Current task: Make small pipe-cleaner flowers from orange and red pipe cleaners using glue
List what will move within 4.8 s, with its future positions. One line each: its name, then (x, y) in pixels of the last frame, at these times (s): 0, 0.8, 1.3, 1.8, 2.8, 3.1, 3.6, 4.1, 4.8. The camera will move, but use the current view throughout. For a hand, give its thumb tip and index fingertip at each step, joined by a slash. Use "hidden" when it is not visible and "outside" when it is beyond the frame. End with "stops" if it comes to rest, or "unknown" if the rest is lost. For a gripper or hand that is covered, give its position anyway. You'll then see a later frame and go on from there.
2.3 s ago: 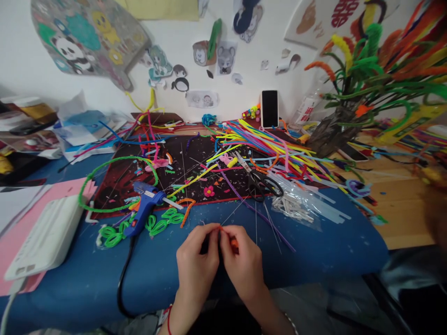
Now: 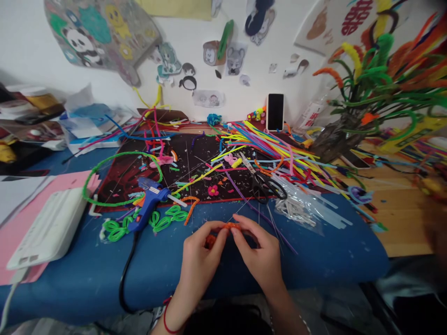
orange pipe-cleaner flower: (229, 226) (233, 226) (214, 239) (228, 228) (224, 233) (229, 237) (231, 232) (223, 227) (188, 226)
bent orange pipe-cleaner length: hidden hidden (234, 230) (238, 231) (245, 232) (242, 229) hidden hidden (198, 212)
left hand: (225, 230)/(228, 228) (228, 230)/(231, 226) (205, 222)/(218, 216) (224, 231)/(224, 229) (217, 232)/(220, 233) (222, 232)/(227, 233) (229, 237)/(233, 235) (220, 233)/(221, 223) (191, 225)/(186, 224)
right hand: (237, 230)/(233, 221) (240, 228)/(241, 226) (237, 232)/(224, 226) (230, 230)/(227, 234) (238, 233)/(232, 226) (249, 224)/(238, 213) (238, 230)/(239, 228) (228, 227)/(224, 219) (207, 208)/(200, 213)

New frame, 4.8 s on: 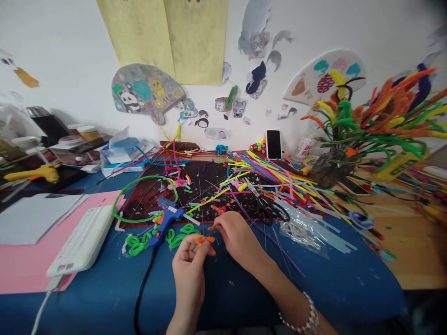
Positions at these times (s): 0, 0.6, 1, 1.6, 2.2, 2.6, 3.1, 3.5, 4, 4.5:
orange pipe-cleaner flower: (205, 240) (214, 236) (214, 235) (220, 238) (221, 240) (217, 242) (216, 246) (222, 240) stops
bent orange pipe-cleaner length: (212, 228) (233, 253) (233, 254) (234, 254) hidden hidden hidden hidden hidden hidden
left hand: (207, 239)/(202, 238) (216, 241)/(210, 236) (213, 238)/(213, 236) (221, 242)/(221, 237) (220, 242)/(220, 238) (216, 243)/(213, 242) (219, 247)/(220, 244) (223, 243)/(225, 241) (225, 243)/(231, 248) (226, 245)/(229, 248)
right hand: (220, 225)/(214, 229) (228, 237)/(221, 238) (225, 239)/(221, 240) (231, 240)/(224, 241) (230, 243)/(223, 243) (223, 242)/(220, 248) (227, 244)/(221, 249) (239, 246)/(230, 243) (236, 240)/(229, 242) (234, 245)/(228, 245)

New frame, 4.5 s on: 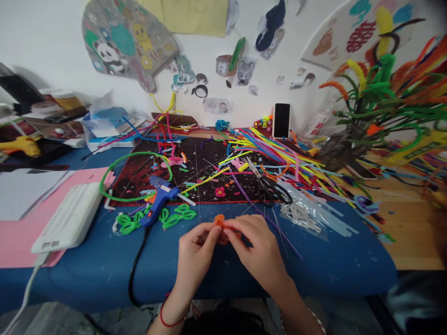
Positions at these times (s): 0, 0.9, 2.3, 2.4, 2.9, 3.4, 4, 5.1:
orange pipe-cleaner flower: (219, 221) (218, 222) (227, 228) (225, 229) (224, 229) (220, 230) (271, 219) (259, 189)
bent orange pipe-cleaner length: hidden hidden hidden hidden (240, 222) (240, 219) (320, 224) (290, 175)
left hand: (222, 227)/(225, 231) (214, 225)/(224, 232) (226, 237)/(226, 238) (223, 233)/(220, 233) (228, 231)/(229, 241) (224, 232)/(227, 242) (275, 223)/(276, 233) (262, 193)/(261, 197)
right hand: (230, 228)/(224, 228) (232, 229)/(224, 228) (239, 237)/(232, 237) (237, 236)/(231, 238) (238, 235)/(231, 237) (238, 236)/(232, 230) (293, 232)/(295, 230) (294, 192)/(291, 178)

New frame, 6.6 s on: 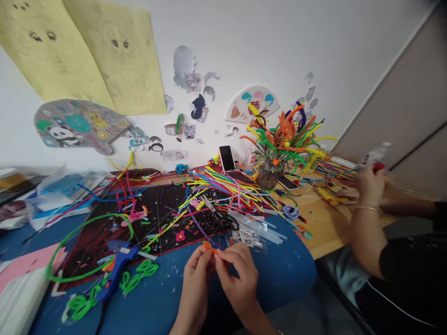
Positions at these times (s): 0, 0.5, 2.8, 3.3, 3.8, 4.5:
orange pipe-cleaner flower: (207, 247) (213, 243) (196, 237) (198, 242) (196, 246) (211, 260)
bent orange pipe-cleaner length: (231, 242) (232, 240) (194, 272) (191, 274) (191, 281) (204, 295)
yellow hot glue gun: (328, 196) (328, 196) hidden hidden (255, 276) (221, 248)
left hand: (214, 249)/(212, 257) (218, 250)/(219, 250) (192, 236)/(194, 239) (193, 241)/(194, 243) (195, 247)/(195, 254) (209, 262)/(209, 268)

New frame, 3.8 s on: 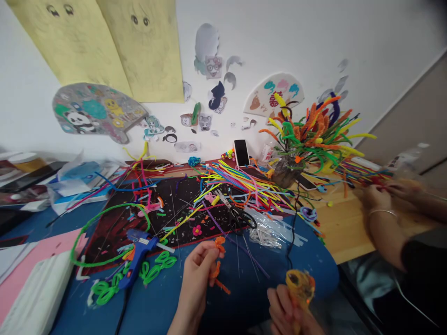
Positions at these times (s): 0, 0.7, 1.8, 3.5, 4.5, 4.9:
orange pipe-cleaner flower: (219, 244) (234, 258) (218, 250) (218, 252) (216, 253) (215, 254)
bent orange pipe-cleaner length: (217, 280) (229, 294) (216, 272) (214, 276) stops
yellow hot glue gun: (300, 287) (259, 252) (256, 249) (254, 249) (256, 252) (257, 255)
left hand: (219, 245)/(218, 251) (233, 261)/(231, 266) (216, 251)/(215, 254) (214, 253)/(214, 257) (212, 254)/(213, 258) (211, 254)/(211, 259)
right hand: (290, 303)/(287, 318) (238, 257)/(240, 253) (248, 256)/(252, 258) (248, 252)/(254, 259) (248, 252)/(257, 262) (251, 257)/(257, 265)

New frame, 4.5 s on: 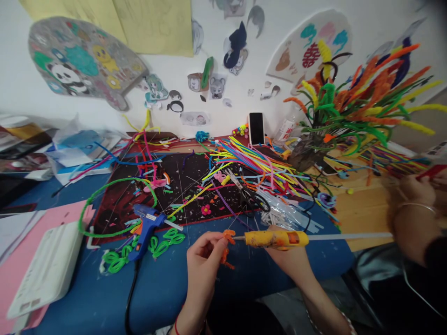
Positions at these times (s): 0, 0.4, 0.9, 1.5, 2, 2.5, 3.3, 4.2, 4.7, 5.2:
orange pipe-cleaner flower: (228, 236) (227, 238) (197, 240) (204, 227) (212, 226) (220, 226) (222, 228) stops
bent orange pipe-cleaner length: (226, 261) (225, 261) (210, 276) (217, 253) (220, 258) (224, 256) hidden hidden hidden hidden
small orange pipe-cleaner petal: hidden hidden (221, 252) (225, 250) (228, 249) (245, 243) (236, 245) (238, 248) (235, 251) hidden
yellow hot glue gun: (276, 239) (276, 242) (265, 250) (242, 231) (237, 226) stops
left hand: (225, 237)/(225, 240) (223, 237)/(223, 241) (197, 239)/(194, 251) (203, 228)/(202, 231) (212, 231)/(210, 235) (218, 231)/(219, 241) (216, 232)/(218, 241) (220, 235)/(221, 236) (221, 237)/(222, 240) (221, 239)/(223, 242)
right hand: (263, 237)/(273, 248) (266, 242)/(273, 251) (265, 244)/(261, 233) (254, 232)/(246, 227) (228, 256)/(231, 263) (250, 237)/(248, 239) (239, 237)/(235, 238) (238, 240)/(230, 233) (234, 243)/(228, 238) (233, 242)/(228, 240)

